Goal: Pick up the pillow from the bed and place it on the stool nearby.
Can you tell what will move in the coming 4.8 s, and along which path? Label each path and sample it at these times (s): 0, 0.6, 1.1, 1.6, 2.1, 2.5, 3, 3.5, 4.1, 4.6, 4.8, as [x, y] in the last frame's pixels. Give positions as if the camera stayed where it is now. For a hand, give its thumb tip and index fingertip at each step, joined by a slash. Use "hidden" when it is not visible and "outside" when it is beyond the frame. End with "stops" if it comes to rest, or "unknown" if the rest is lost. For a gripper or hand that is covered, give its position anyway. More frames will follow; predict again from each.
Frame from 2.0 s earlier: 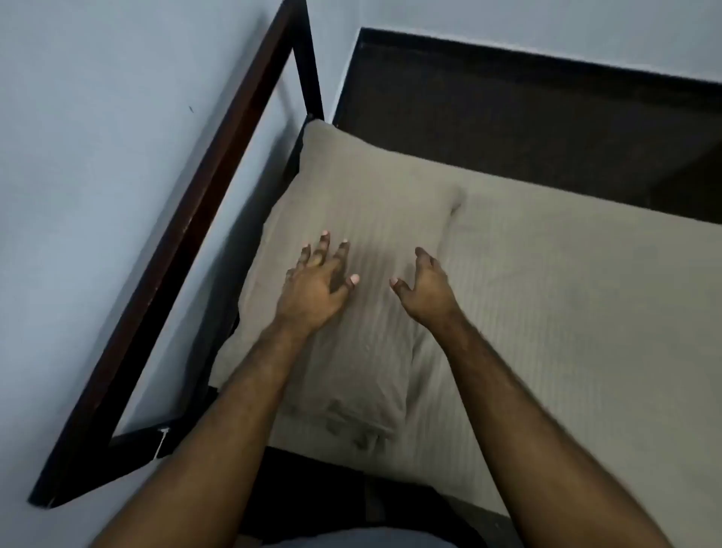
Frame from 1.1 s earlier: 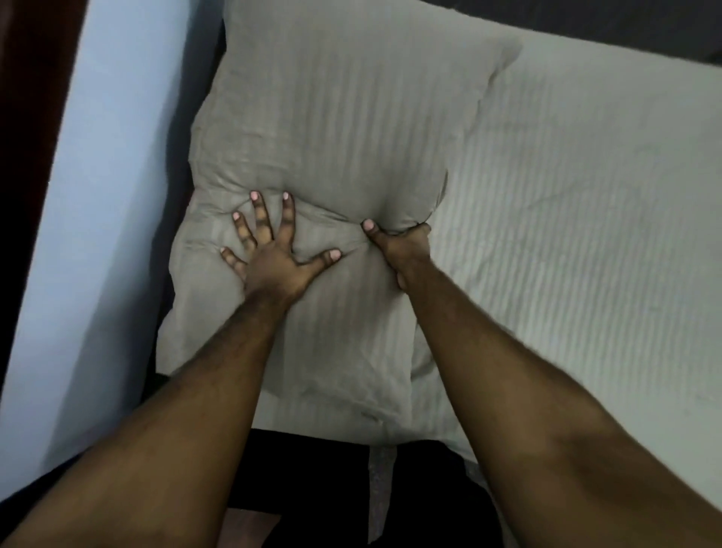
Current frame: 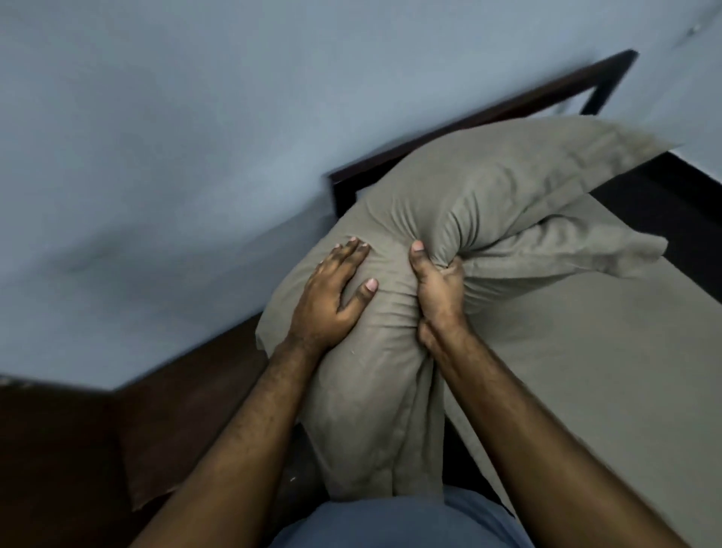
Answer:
pair of beige pillows: [400, 243] [167, 372] [161, 376] [202, 329] [218, 321] [241, 361] [243, 356] [232, 356] [221, 365] [220, 364] [206, 354]
left hand: [372, 277]/[365, 246] [28, 475]/[51, 400] outside/[8, 475] [56, 523]/outside [144, 458]/[149, 459] [180, 476]/[165, 468] [205, 440]/[204, 416] [176, 471]/[179, 446] [187, 452]/[189, 414] [231, 452]/[206, 410] [241, 421]/[223, 387]
right hand: [411, 239]/[420, 245] [122, 414]/[142, 393] [97, 421]/[119, 398] [105, 401]/[120, 387] [203, 395]/[192, 403] [201, 424]/[206, 436] [289, 401]/[286, 408] [274, 401]/[275, 397] [263, 393]/[279, 396] [268, 398]/[274, 408] [268, 391]/[272, 404]

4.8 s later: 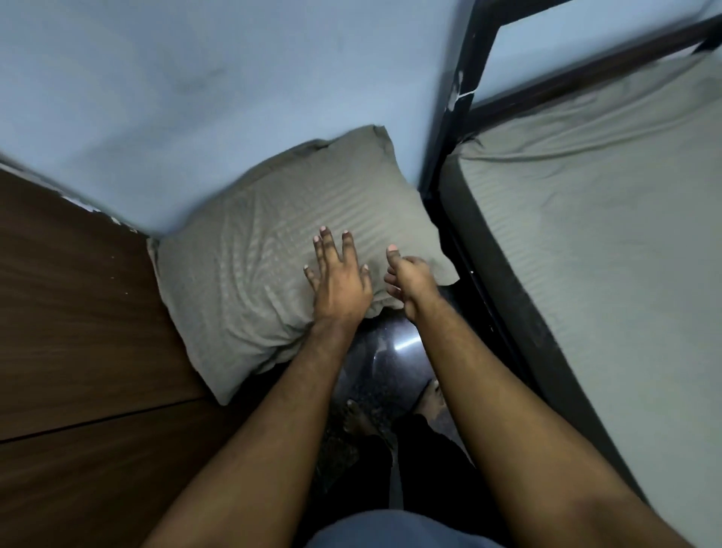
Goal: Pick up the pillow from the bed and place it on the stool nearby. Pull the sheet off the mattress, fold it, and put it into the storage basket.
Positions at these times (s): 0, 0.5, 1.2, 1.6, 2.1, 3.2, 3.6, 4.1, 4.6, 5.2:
beige bed sheet: [609, 249] [609, 249] [609, 249] [609, 249] [609, 249] [631, 263] [677, 297] outside outside outside
left hand: [364, 270]/[344, 236] [528, 216]/[517, 173] [625, 173]/[604, 148] [576, 120]/[564, 102] [496, 155]/[486, 152] [508, 152]/[504, 154] [600, 121]/[579, 140] outside outside outside
right hand: [388, 246]/[387, 263] [580, 218]/[568, 232] [663, 209]/[651, 218] [607, 133]/[594, 147] [517, 153]/[508, 168] [537, 138]/[539, 148] [558, 172]/[559, 171] [657, 214]/[651, 221] outside outside

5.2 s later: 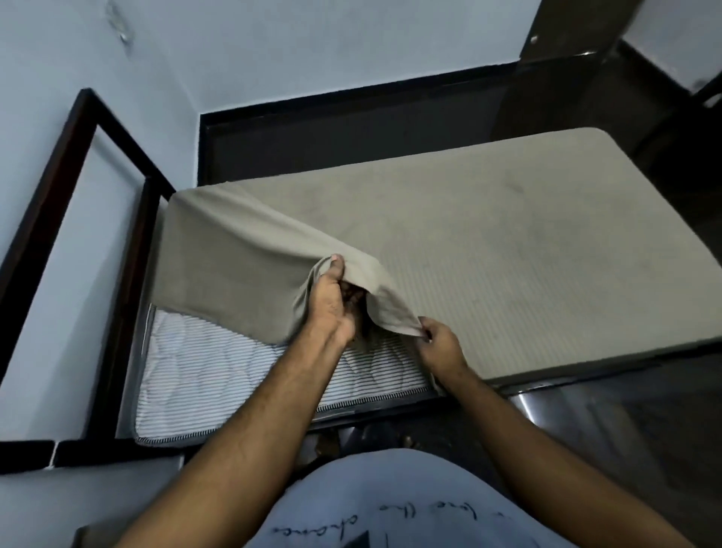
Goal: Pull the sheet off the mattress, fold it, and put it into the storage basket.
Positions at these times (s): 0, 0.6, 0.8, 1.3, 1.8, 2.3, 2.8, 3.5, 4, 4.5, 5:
beige bed sheet: [451, 254] [380, 228] [380, 231] [412, 226] [547, 233] [526, 241] [651, 277] [654, 254] outside outside outside
left hand: [341, 259]/[354, 265] [466, 236]/[499, 259] [482, 247]/[515, 268] [516, 267]/[536, 277] [656, 252]/[707, 273] [697, 244]/outside outside outside outside outside outside
right hand: [402, 337]/[404, 334] [451, 250]/[450, 231] [495, 297]/[486, 255] [581, 317]/[566, 313] [679, 281]/[679, 271] outside/[693, 301] outside outside outside outside outside

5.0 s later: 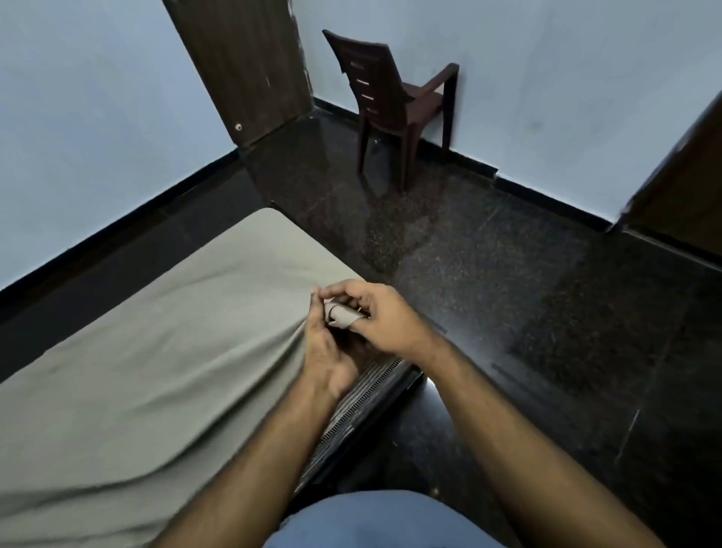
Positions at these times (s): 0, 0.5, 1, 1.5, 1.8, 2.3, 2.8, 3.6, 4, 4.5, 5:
beige bed sheet: [169, 390] [211, 329] [234, 278] [255, 269] [263, 254] [246, 226] [243, 193] [235, 152] [190, 191] [178, 178] [177, 133]
left hand: [333, 287]/[360, 290] [354, 249]/[347, 248] [355, 206]/[366, 205] [384, 211]/[383, 207] [369, 199]/[378, 192] [317, 188]/[334, 183] [313, 140]/[317, 134] [266, 120]/[282, 113] [241, 126]/[245, 117] [216, 146]/[225, 134] [180, 122]/[182, 129]
right hand: [337, 314]/[324, 297] [398, 273]/[386, 263] [364, 220]/[343, 211] [360, 228]/[359, 244] [354, 235]/[354, 238] [335, 181]/[346, 190] [292, 172]/[288, 188] [273, 116]/[289, 114] [266, 164]/[263, 166] [237, 149]/[234, 157] [177, 114]/[186, 119]

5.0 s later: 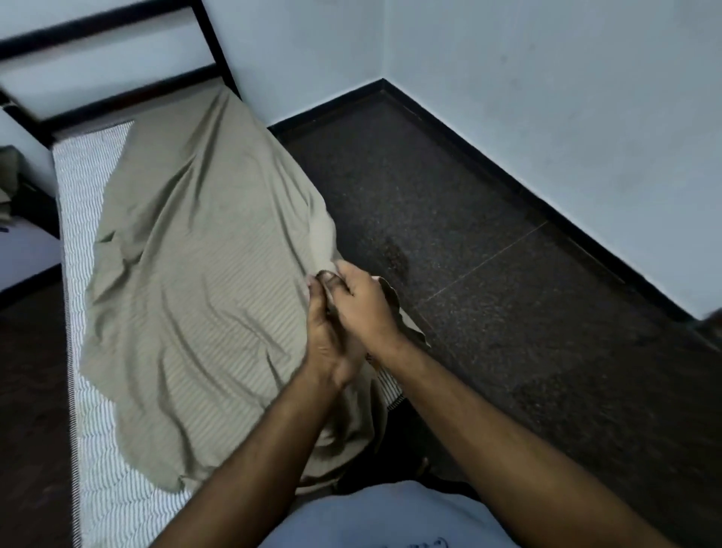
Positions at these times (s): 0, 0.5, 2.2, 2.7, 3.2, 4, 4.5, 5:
beige bed sheet: [214, 288] [234, 266] [278, 140] [263, 101] [210, 110] [222, 57] [203, 16] [160, 26]
left hand: [326, 279]/[351, 277] [344, 257]/[356, 255] [322, 76]/[341, 81] [320, 65]/[314, 71] outside/[248, 16] outside outside outside
right hand: [325, 274]/[326, 289] [386, 289]/[378, 303] [324, 135]/[320, 148] [314, 31]/[304, 66] [267, 90]/[259, 89] [250, 55]/[244, 55] outside outside/[178, 1]

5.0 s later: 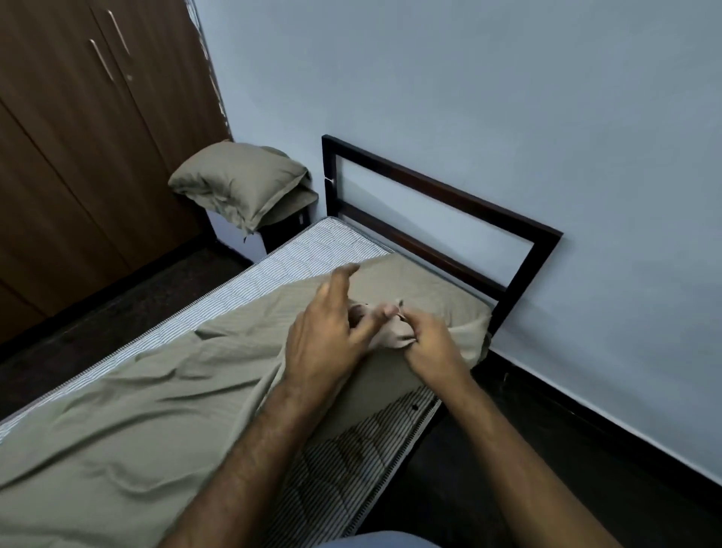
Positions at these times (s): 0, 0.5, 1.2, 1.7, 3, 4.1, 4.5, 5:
beige bed sheet: [220, 395] [246, 364] [310, 316] [271, 352] [69, 509] [240, 369] [266, 337] [253, 344]
left hand: [391, 304]/[360, 269] [356, 279]/[355, 264] [414, 247]/[383, 206] [312, 241]/[305, 223] [100, 323]/[108, 325] [255, 279]/[238, 293] [240, 239]/[232, 226] [200, 206]/[194, 204]
right hand: [388, 326]/[384, 327] [377, 270]/[377, 261] [380, 235]/[379, 224] [357, 261]/[356, 253] [210, 308]/[167, 297] [243, 217]/[232, 222] [217, 224]/[214, 226] [229, 234]/[237, 245]

